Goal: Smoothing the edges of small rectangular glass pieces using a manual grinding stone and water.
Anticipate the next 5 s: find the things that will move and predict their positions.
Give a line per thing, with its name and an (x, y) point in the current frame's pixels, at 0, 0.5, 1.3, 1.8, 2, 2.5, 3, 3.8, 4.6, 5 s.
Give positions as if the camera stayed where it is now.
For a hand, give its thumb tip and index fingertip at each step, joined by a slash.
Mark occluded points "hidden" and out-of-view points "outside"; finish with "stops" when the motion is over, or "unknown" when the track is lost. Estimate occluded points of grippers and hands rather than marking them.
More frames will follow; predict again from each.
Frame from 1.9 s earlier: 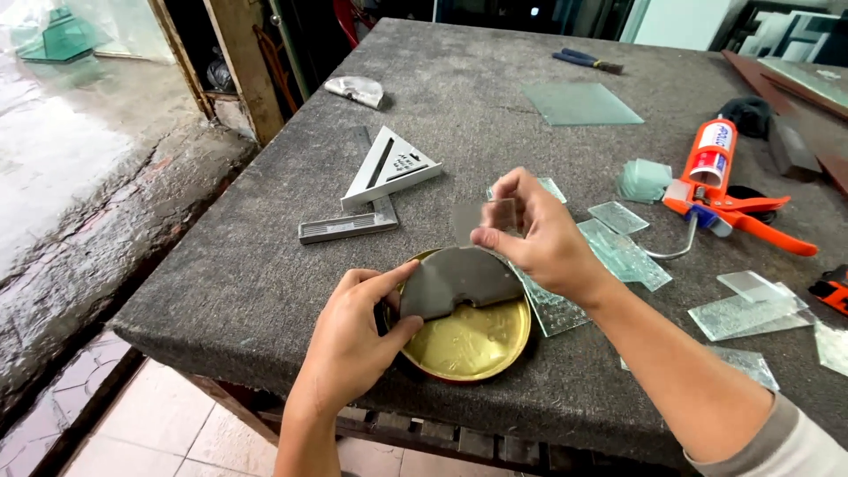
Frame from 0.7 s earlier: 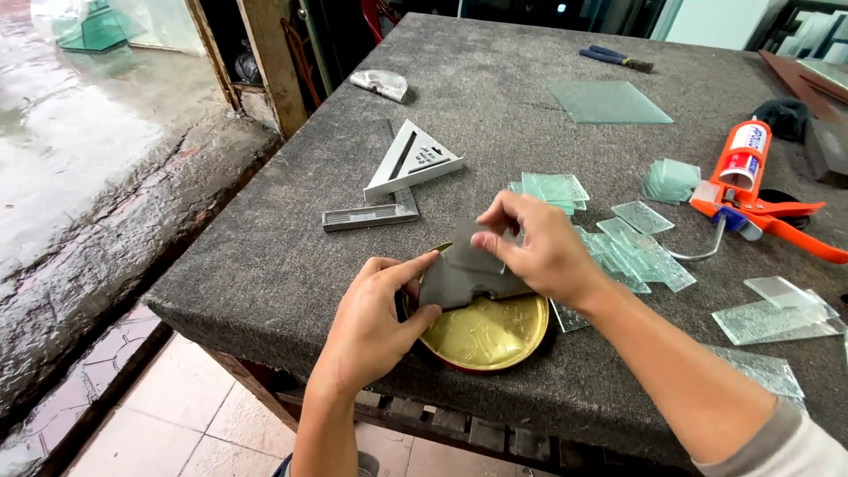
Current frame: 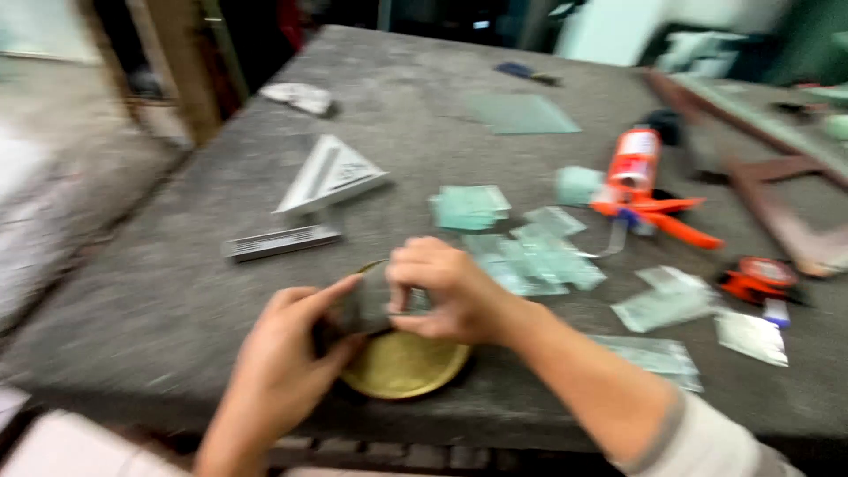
small rectangular clear glass piece: (392, 299) (409, 282) (412, 275) (413, 295) (417, 282) (430, 222) (408, 268) (398, 287) (405, 250) (399, 285)
right hand: (397, 312)/(413, 305) (403, 299)/(420, 299) (409, 297)/(420, 285) (416, 301)/(428, 302) (420, 296)/(430, 294) (428, 244)/(428, 183) (407, 269)/(412, 248) (399, 275)/(407, 258) (403, 257)/(408, 244) (401, 272)/(406, 250)

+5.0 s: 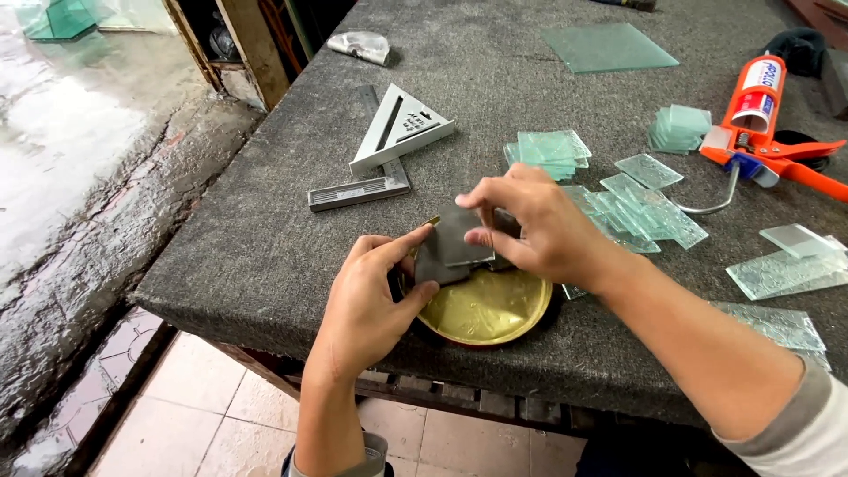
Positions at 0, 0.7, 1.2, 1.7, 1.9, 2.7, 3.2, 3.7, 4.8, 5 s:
small rectangular clear glass piece: (468, 237) (471, 235) (476, 226) (471, 231) (474, 234) (495, 223) (480, 240) (493, 208) (481, 215) (477, 213)
right hand: (470, 223)/(476, 201) (468, 221)/(479, 202) (476, 225)/(485, 210) (475, 220)/(481, 206) (472, 222)/(481, 202) (484, 229)/(491, 223) (483, 261)/(473, 248) (482, 208)/(494, 204) (476, 210)/(481, 209) (476, 207)/(479, 204)

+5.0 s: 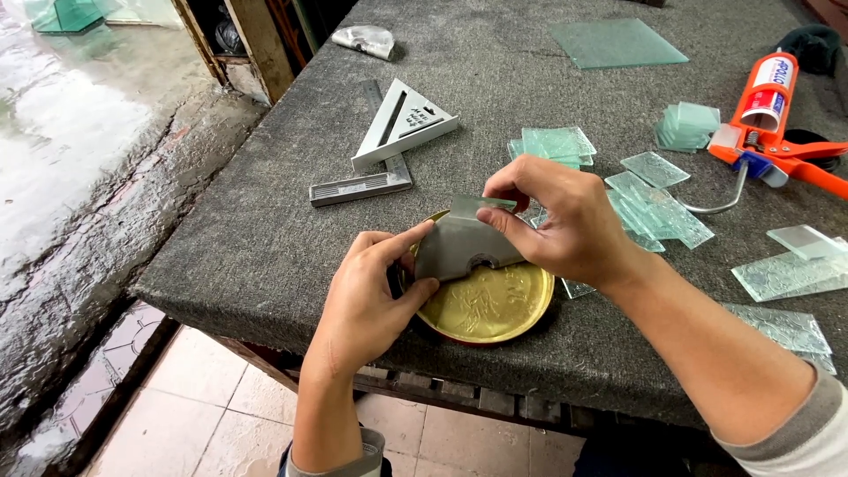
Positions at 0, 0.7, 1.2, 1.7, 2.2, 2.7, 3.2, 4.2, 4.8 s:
small rectangular clear glass piece: (481, 211) (480, 231) (480, 229) (498, 186) (484, 201) (485, 203) (483, 203) (475, 233) (477, 215)
right hand: (480, 205)/(484, 202) (483, 212)/(486, 201) (477, 210)/(483, 197) (497, 183)/(514, 179) (486, 202)/(502, 194) (483, 204)/(500, 195) (483, 204)/(500, 196) (478, 214)/(483, 202) (479, 217)/(491, 207)

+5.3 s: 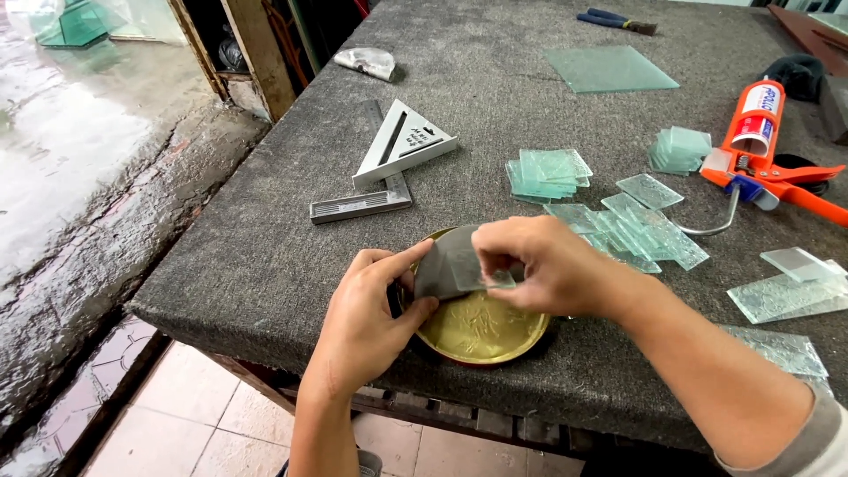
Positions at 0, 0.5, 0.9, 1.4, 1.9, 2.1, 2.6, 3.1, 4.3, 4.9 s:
small rectangular clear glass piece: (480, 270) (509, 248) (479, 230) (478, 237) (479, 229) (486, 237) (484, 230) stops
right hand: (492, 283)/(509, 278) (495, 257)/(511, 253) (476, 221)/(488, 220) (474, 229)/(484, 223) (474, 226)/(486, 220) (478, 227)/(489, 220) stops

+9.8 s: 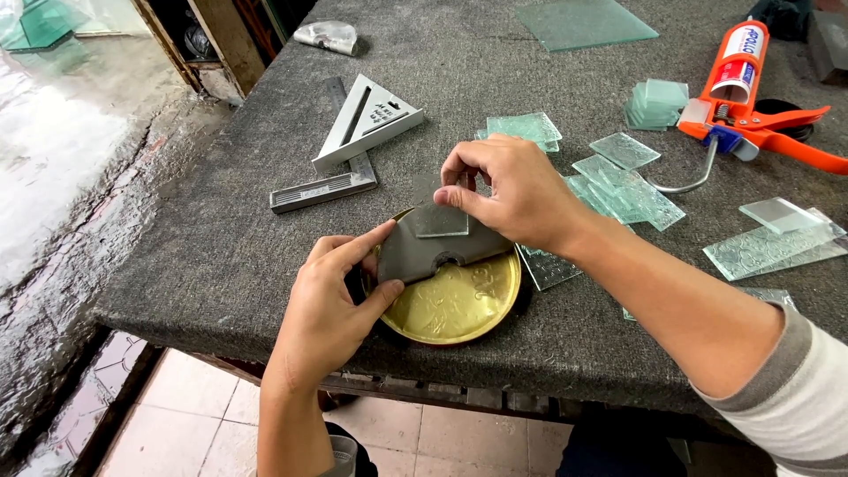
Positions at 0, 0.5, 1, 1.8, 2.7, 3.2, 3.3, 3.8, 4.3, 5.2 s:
small rectangular clear glass piece: (441, 207) (442, 207) (449, 194) (438, 225) (440, 250) (447, 220) (453, 175) (446, 199) (439, 197) (450, 228)
right hand: (430, 199)/(450, 192) (429, 199)/(450, 192) (436, 198)/(454, 190) (424, 213)/(439, 201) (457, 259)/(468, 249) (445, 234)/(464, 226) (450, 188)/(461, 171) (450, 207)/(459, 192) (442, 216)/(457, 207) (462, 244)/(479, 241)

